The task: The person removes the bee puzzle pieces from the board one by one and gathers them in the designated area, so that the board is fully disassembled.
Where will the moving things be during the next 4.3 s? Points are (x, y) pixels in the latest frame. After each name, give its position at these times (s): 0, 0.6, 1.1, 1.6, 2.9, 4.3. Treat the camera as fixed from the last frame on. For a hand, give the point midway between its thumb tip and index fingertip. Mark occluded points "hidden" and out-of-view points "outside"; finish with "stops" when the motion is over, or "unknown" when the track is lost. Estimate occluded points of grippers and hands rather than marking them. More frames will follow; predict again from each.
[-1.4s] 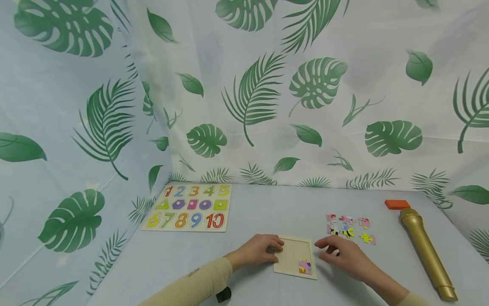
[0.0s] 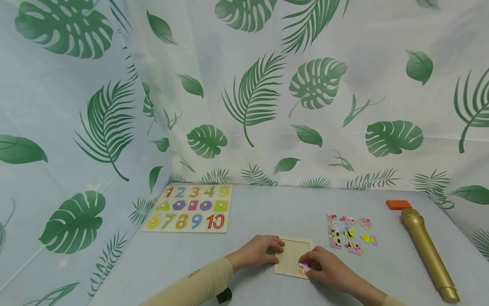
pink and orange corner puzzle piece: (304, 269) (305, 269) (305, 268) (304, 268) (371, 254) (373, 254)
right hand: (310, 269) (309, 269) (309, 267) (309, 270) (372, 250) (378, 252)

